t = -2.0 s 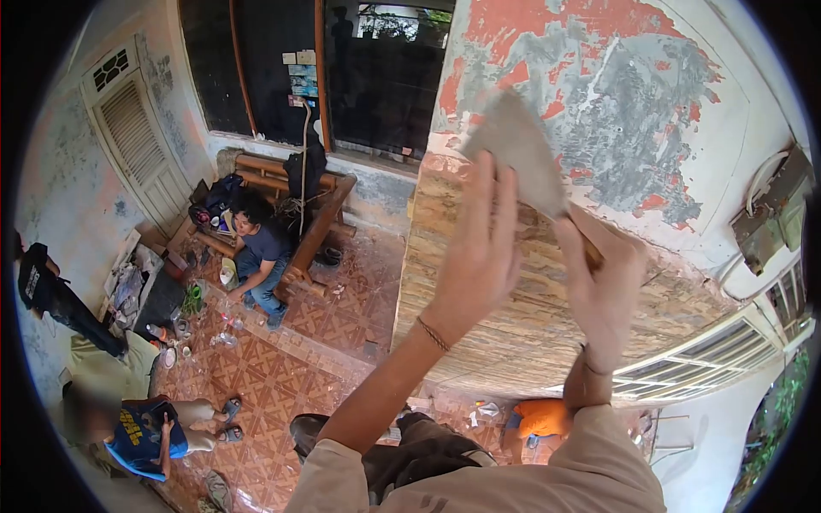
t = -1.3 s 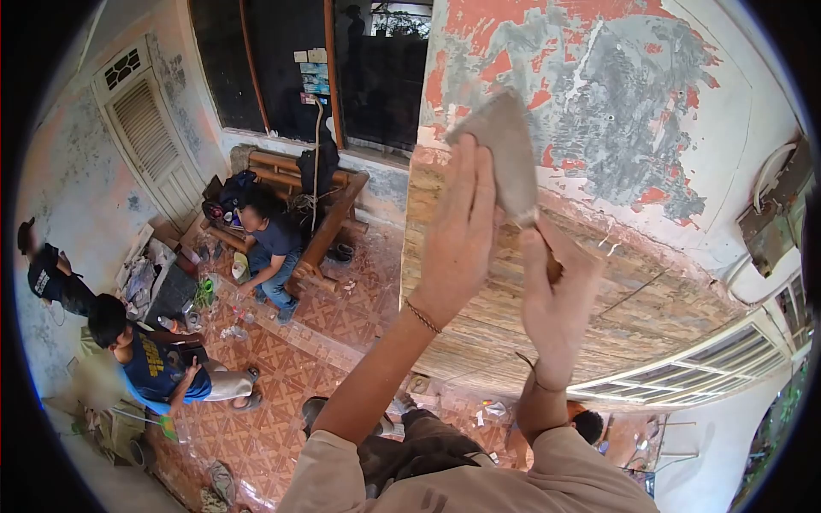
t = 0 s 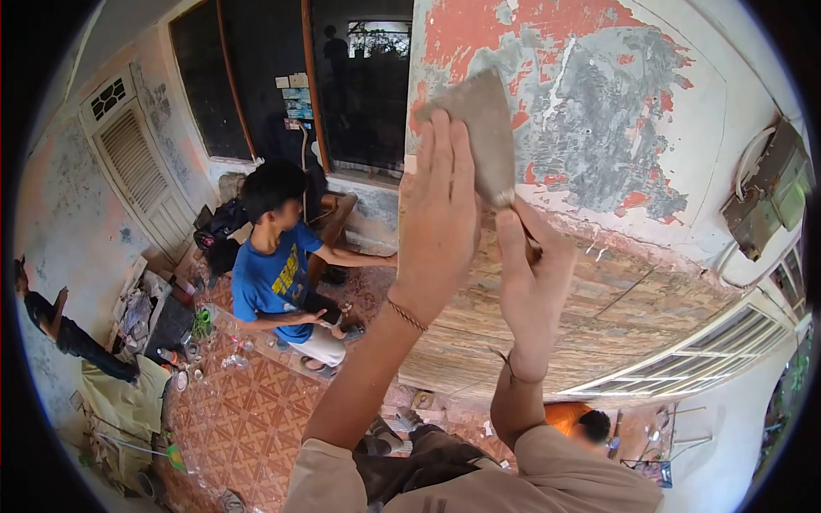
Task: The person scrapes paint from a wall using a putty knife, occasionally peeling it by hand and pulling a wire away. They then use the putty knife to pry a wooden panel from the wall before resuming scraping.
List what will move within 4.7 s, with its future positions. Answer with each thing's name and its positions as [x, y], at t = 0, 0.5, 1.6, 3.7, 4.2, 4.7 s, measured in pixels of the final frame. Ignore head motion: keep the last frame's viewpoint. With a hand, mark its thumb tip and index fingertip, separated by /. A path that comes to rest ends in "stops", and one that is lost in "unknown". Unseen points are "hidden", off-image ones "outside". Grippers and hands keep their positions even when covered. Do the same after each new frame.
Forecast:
metal putty knife with yellow handle: [491, 160] [506, 198] [307, 458] hidden hidden hidden
left hand: [471, 199]/[460, 129] [474, 215]/[478, 150] [323, 463]/[320, 463] unknown
right hand: [509, 218]/[509, 199] [515, 255]/[513, 235] [335, 481]/[333, 470] unknown

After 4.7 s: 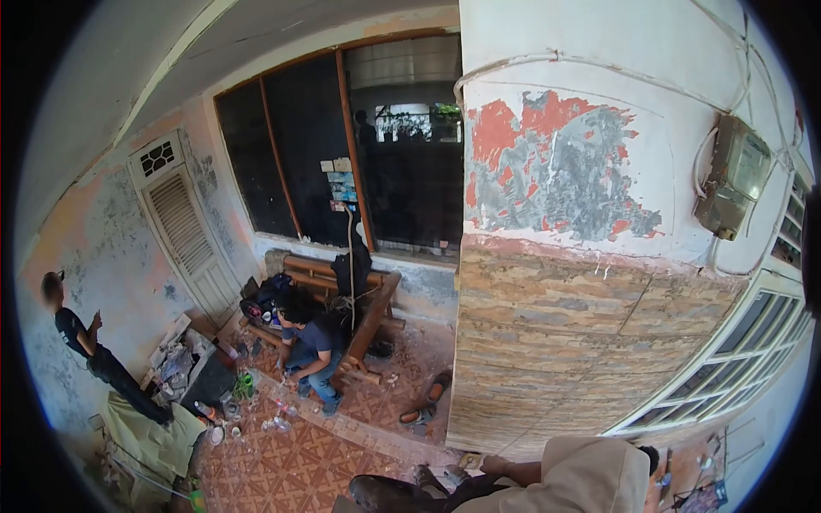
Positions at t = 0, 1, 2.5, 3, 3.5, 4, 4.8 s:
metal putty knife with yellow handle: hidden [393, 433] [440, 432] [431, 420] [543, 203] [559, 177] [556, 155]
left hand: [370, 512]/outside [399, 446]/[406, 447] [381, 510]/outside [411, 438]/[404, 428] [526, 222]/[545, 182] [537, 179]/[554, 144] [533, 163]/[548, 121]
right hand: [480, 469]/[484, 468] [413, 449]/[407, 453] [450, 443]/[455, 442] [446, 440]/[449, 438] [545, 230]/[536, 218] [571, 204]/[558, 182] [567, 183]/[549, 167]

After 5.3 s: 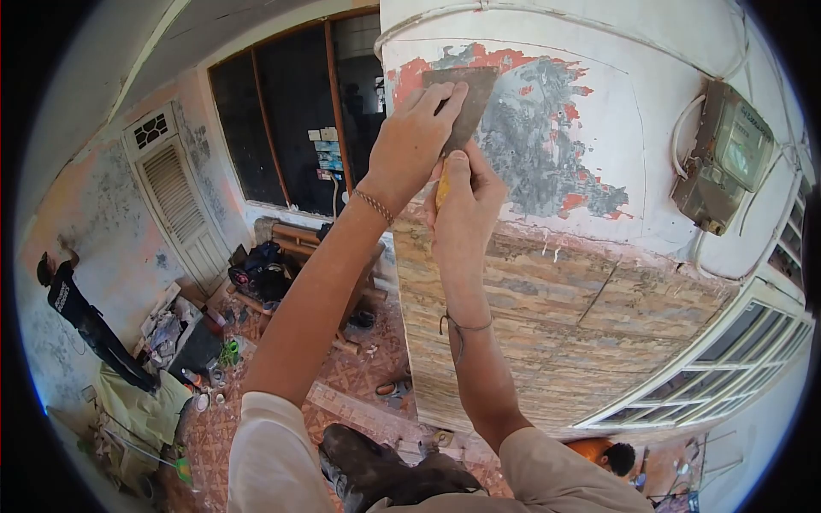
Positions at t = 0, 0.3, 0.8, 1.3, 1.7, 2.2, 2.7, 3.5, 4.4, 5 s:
metal putty knife with yellow handle: [460, 126] [452, 110] [449, 120] [452, 119] [444, 117] [433, 114] [431, 113] [442, 120] [445, 107] [445, 121]
left hand: [444, 128]/[464, 83] [436, 111]/[455, 66] [433, 119]/[455, 77] [432, 117]/[456, 77] [430, 109]/[454, 71] [423, 106]/[451, 70] [418, 98]/[451, 67] [428, 108]/[448, 68] [433, 98]/[455, 62] [425, 102]/[450, 64]
right hand: [460, 147]/[439, 154] [450, 133]/[425, 129] [444, 148]/[428, 131] [449, 147]/[429, 143] [442, 143]/[424, 134] [427, 139]/[415, 120] [428, 136]/[416, 118] [443, 142]/[428, 125] [445, 136]/[433, 117] [444, 140]/[429, 127]

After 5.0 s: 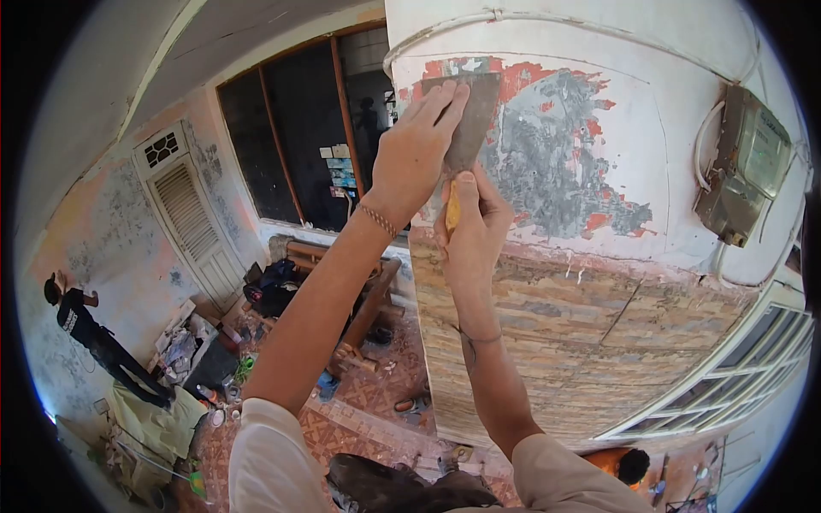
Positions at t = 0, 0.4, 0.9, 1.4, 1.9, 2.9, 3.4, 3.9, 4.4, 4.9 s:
metal putty knife with yellow handle: [463, 144] [452, 117] [461, 148] [413, 412] [398, 396] [452, 356] [469, 279] [441, 274] [427, 275] [427, 273]
left hand: [440, 123]/[465, 80] [440, 112]/[461, 69] [434, 149]/[462, 105] [347, 434]/[337, 422] [355, 437]/[357, 430] [433, 358]/[424, 348] [448, 300]/[442, 272] [407, 254]/[413, 263] [415, 257]/[412, 281] [416, 258]/[415, 280]
right hand: [463, 165]/[447, 151] [448, 151]/[435, 137] [459, 180]/[450, 157] [430, 436]/[432, 434] [419, 420]/[416, 411] [462, 385]/[451, 395] [476, 311]/[462, 323] [441, 302]/[427, 315] [425, 306]/[407, 314] [422, 303]/[405, 313]

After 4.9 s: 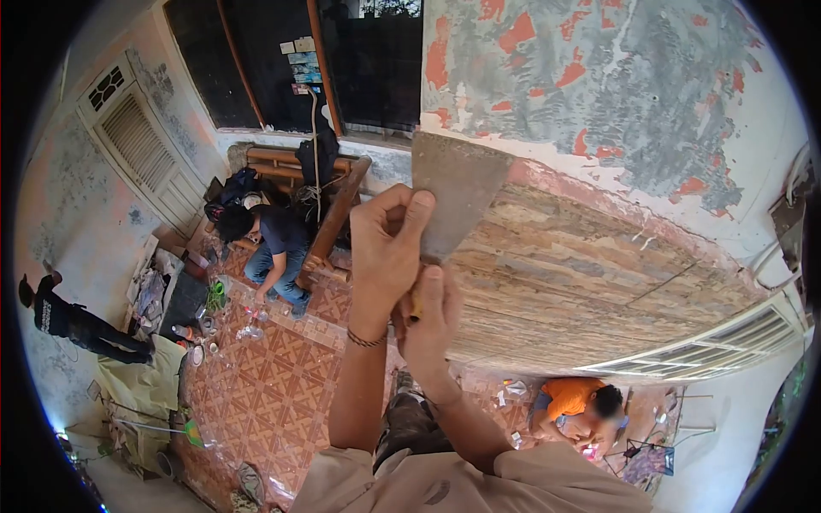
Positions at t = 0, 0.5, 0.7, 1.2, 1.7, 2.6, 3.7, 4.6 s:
metal putty knife with yellow handle: [445, 215] [451, 215] [481, 208] [503, 191] [525, 198] [522, 174] [526, 143] [541, 150]
left hand: [429, 191]/[425, 226] [430, 188]/[434, 225] [457, 187]/[463, 228] [467, 166]/[482, 211] [482, 173]/[508, 198] [492, 166]/[527, 192] [512, 221]/[490, 147] [514, 225]/[494, 141]
right hand: [438, 264]/[408, 277] [450, 259]/[422, 270] [486, 256]/[463, 265] [508, 238]/[489, 259] [537, 238]/[524, 267] [557, 229]/[557, 244] [574, 194]/[581, 189] [576, 200]/[586, 189]

